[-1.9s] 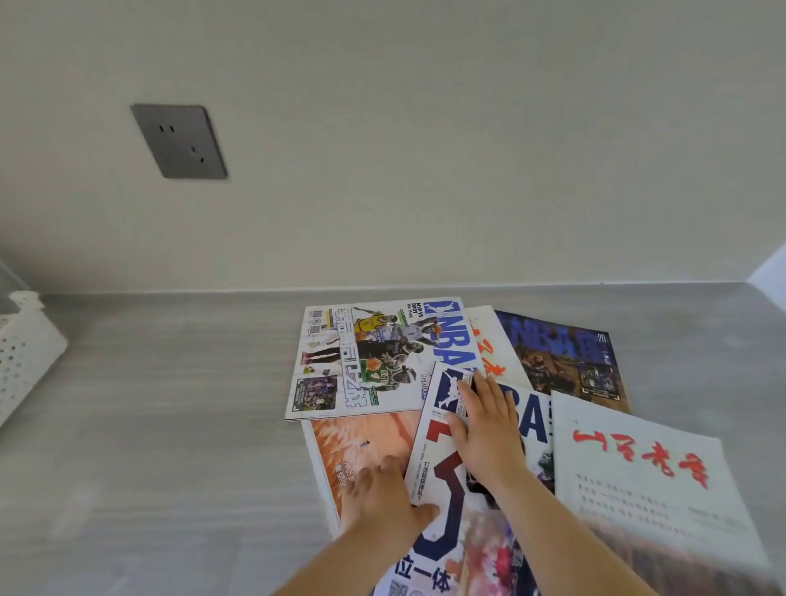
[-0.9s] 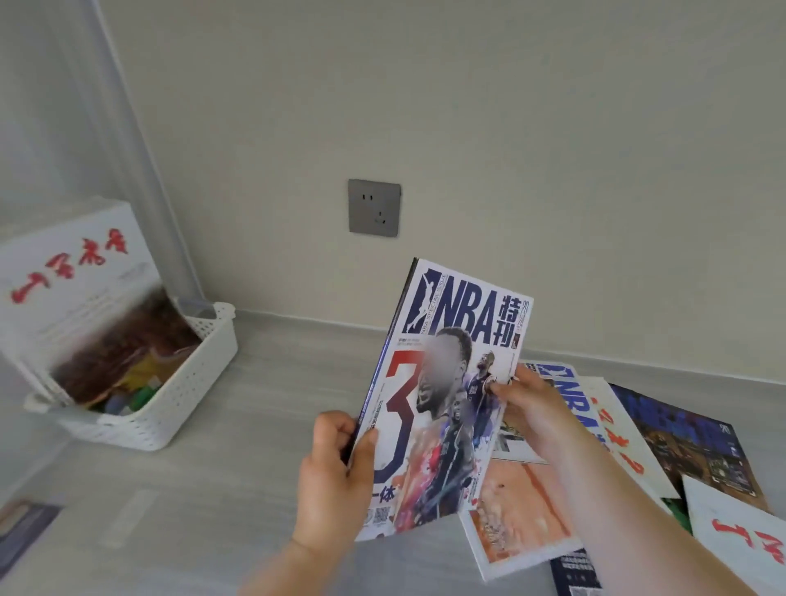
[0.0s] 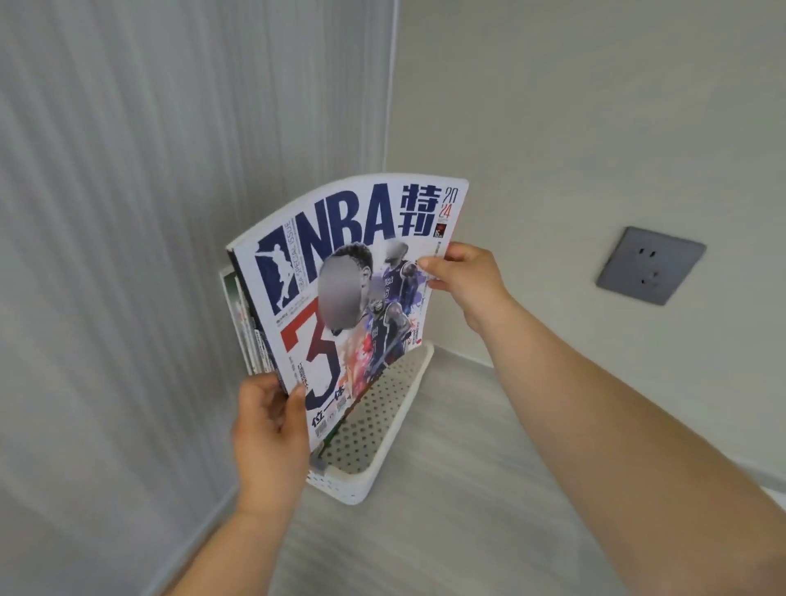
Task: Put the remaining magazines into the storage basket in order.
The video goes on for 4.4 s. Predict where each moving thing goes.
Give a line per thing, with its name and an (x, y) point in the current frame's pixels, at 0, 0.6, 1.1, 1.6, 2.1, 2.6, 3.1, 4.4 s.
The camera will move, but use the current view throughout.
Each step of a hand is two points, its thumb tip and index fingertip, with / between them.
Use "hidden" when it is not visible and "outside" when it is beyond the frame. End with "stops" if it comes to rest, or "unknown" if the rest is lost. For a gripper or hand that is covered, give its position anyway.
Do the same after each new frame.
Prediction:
white NBA magazine with a big red 3: (352, 301) (344, 335) (328, 335) (300, 326) stops
white NBA magazine with several players: outside outside outside outside outside outside outside (516, 318)
left hand: (299, 386)/(290, 384) (291, 412)/(284, 408) (289, 414)/(275, 403) (474, 526)/(502, 530) outside (738, 518)/(719, 488) (735, 521)/(700, 458) (441, 380)/(427, 412)
right hand: (419, 262)/(416, 251) (380, 313)/(398, 288) (337, 330)/(348, 313) (568, 400)/(564, 383) outside outside outside (620, 318)/(608, 300)

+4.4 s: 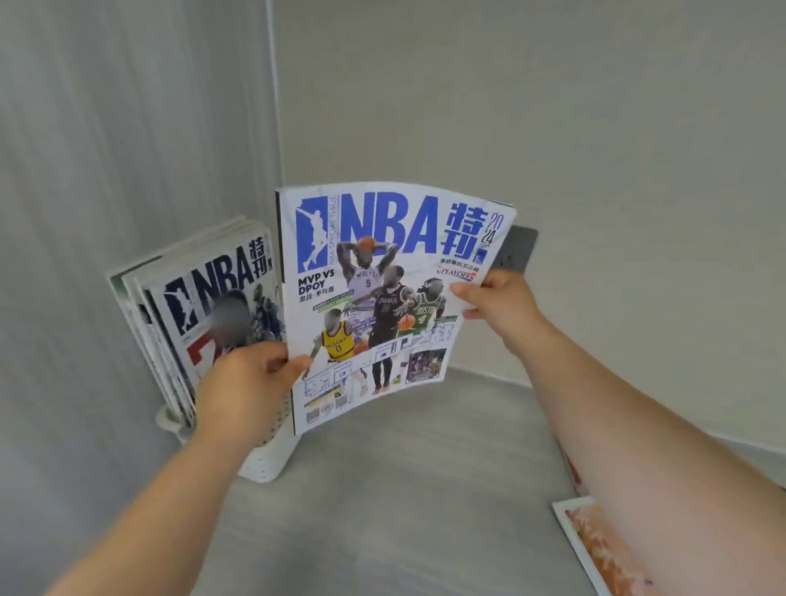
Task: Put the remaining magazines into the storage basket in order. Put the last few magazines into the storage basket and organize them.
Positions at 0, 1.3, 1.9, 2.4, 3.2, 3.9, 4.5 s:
white NBA magazine with several players: (383, 297) (251, 335) (234, 334) stops
peach-covered Special Focus magazine: (608, 551) (608, 551) (608, 551) (608, 551) outside (650, 491) (358, 317)
left hand: (307, 347)/(295, 374) (201, 396)/(183, 403) (302, 440)/(308, 434) (536, 558)/(540, 540) (606, 540)/(587, 503) (551, 498)/(579, 499) (277, 384)/(286, 371)
right hand: (451, 287)/(447, 275) (219, 323)/(256, 306) (346, 358)/(356, 336) (670, 544)/(681, 519) outside/(735, 563) (706, 533)/(698, 501) (422, 327)/(418, 308)

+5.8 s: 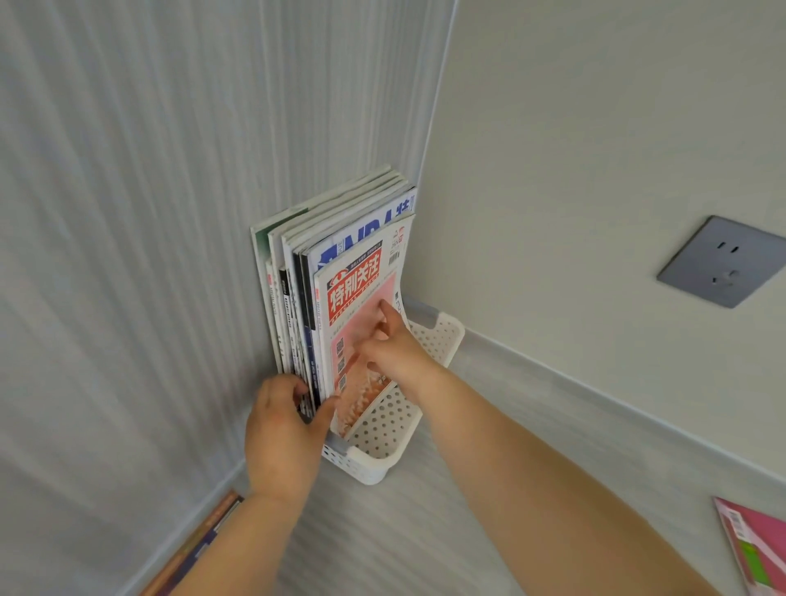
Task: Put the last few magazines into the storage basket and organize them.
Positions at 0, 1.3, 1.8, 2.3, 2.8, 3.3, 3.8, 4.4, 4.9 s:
peach-covered Special Focus magazine: (362, 322) (329, 302) (329, 302) (329, 302) (329, 302) (329, 302) (329, 302) hidden hidden
pink and white magazine with red calligraphy: (755, 547) (755, 547) (635, 543) (631, 567) (667, 571) (603, 445) (488, 278) (390, 304) (382, 315)
left hand: (332, 397)/(307, 389) outside outside outside/(751, 510) outside (647, 528)/(698, 520) (406, 374)/(426, 357) (337, 399)/(331, 423) (331, 404)/(324, 413)
right hand: (352, 345)/(376, 297) outside outside outside outside outside (630, 312)/(628, 281) (469, 259)/(461, 246) (415, 302)/(440, 278)

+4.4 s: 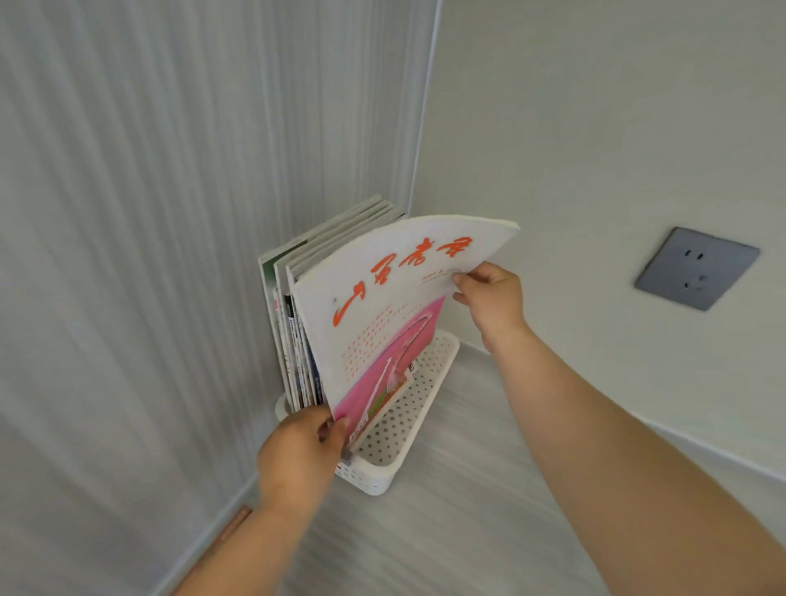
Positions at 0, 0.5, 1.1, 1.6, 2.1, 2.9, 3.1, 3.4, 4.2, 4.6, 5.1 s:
pink and white magazine with red calligraphy: (387, 322) (379, 332) (365, 335) (361, 329) stops
dark NBA magazine with green court cover: outside outside outside outside outside outside outside outside (762, 505) (521, 353) (426, 277)
left hand: (340, 411)/(335, 434) (334, 417)/(328, 425) (333, 437)/(337, 433) outside outside outside outside outside outside (408, 457)/(403, 427) (337, 400)/(330, 373)
right hand: (455, 277)/(448, 266) (409, 319)/(431, 296) (376, 350)/(389, 320) (704, 516)/(677, 495) outside outside outside outside outside (598, 398)/(590, 371) (492, 310)/(491, 298)

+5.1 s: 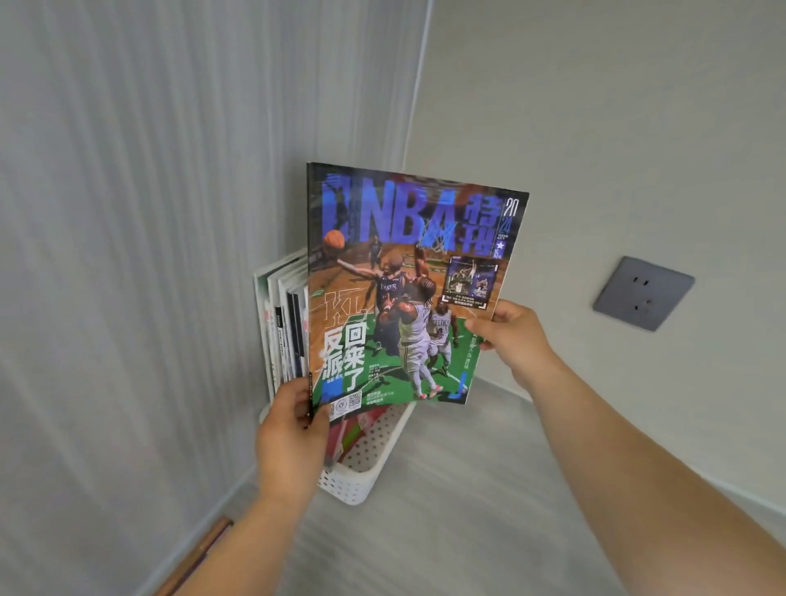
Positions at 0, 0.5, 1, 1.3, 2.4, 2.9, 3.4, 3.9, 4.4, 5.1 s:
dark NBA magazine with green court cover: (405, 295) (381, 342) (373, 357) (385, 360) (301, 320) stops
white magazine with autumn landscape and red calligraphy: outside outside outside outside outside outside outside outside outside (453, 337)
left hand: (320, 407)/(315, 382) (339, 432)/(323, 448) (339, 454)/(316, 429) (337, 398)/(317, 412) (518, 549)/(527, 563) outside outside outside outside (387, 417)/(394, 416)
right hand: (464, 325)/(463, 315) (422, 320)/(414, 301) (410, 326)/(399, 316) (409, 332)/(401, 324) (539, 462)/(526, 432) outside outside outside outside (563, 363)/(554, 335)

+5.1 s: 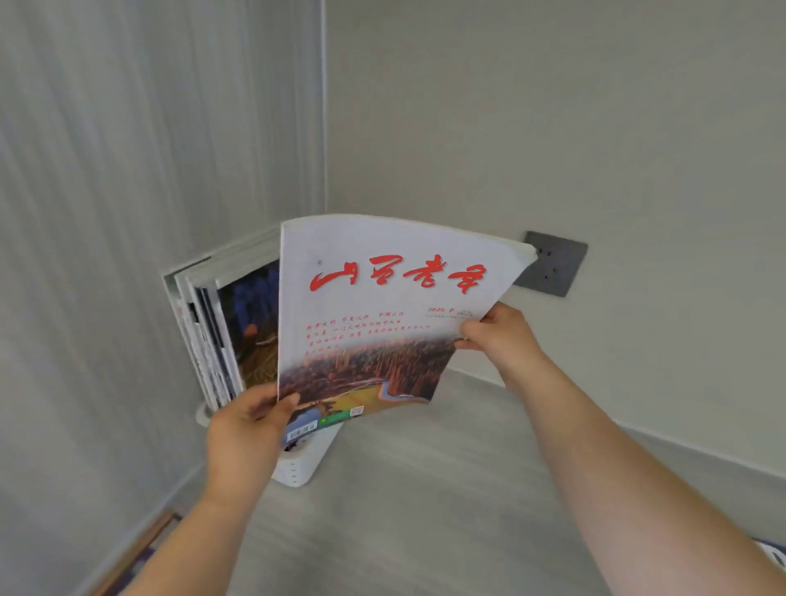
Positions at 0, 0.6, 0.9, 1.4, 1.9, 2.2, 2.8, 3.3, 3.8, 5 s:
white magazine with autumn landscape and red calligraphy: (375, 320) (306, 342) (316, 348) (302, 350) (277, 338) stops
navy NBA magazine with Wolves player: outside outside outside outside outside outside outside outside outside (308, 319)
left hand: (297, 393)/(301, 391) (253, 415)/(243, 428) (255, 414)/(248, 417) (254, 408)/(242, 409) (310, 456)/(319, 451) (467, 562)/(495, 565) outside outside outside (262, 392)/(264, 384)
right hand: (459, 329)/(449, 304) (346, 306)/(339, 292) (338, 317)/(342, 298) (286, 334)/(302, 299) (396, 390)/(387, 374) (582, 485)/(575, 461) outside outside outside (357, 291)/(349, 278)

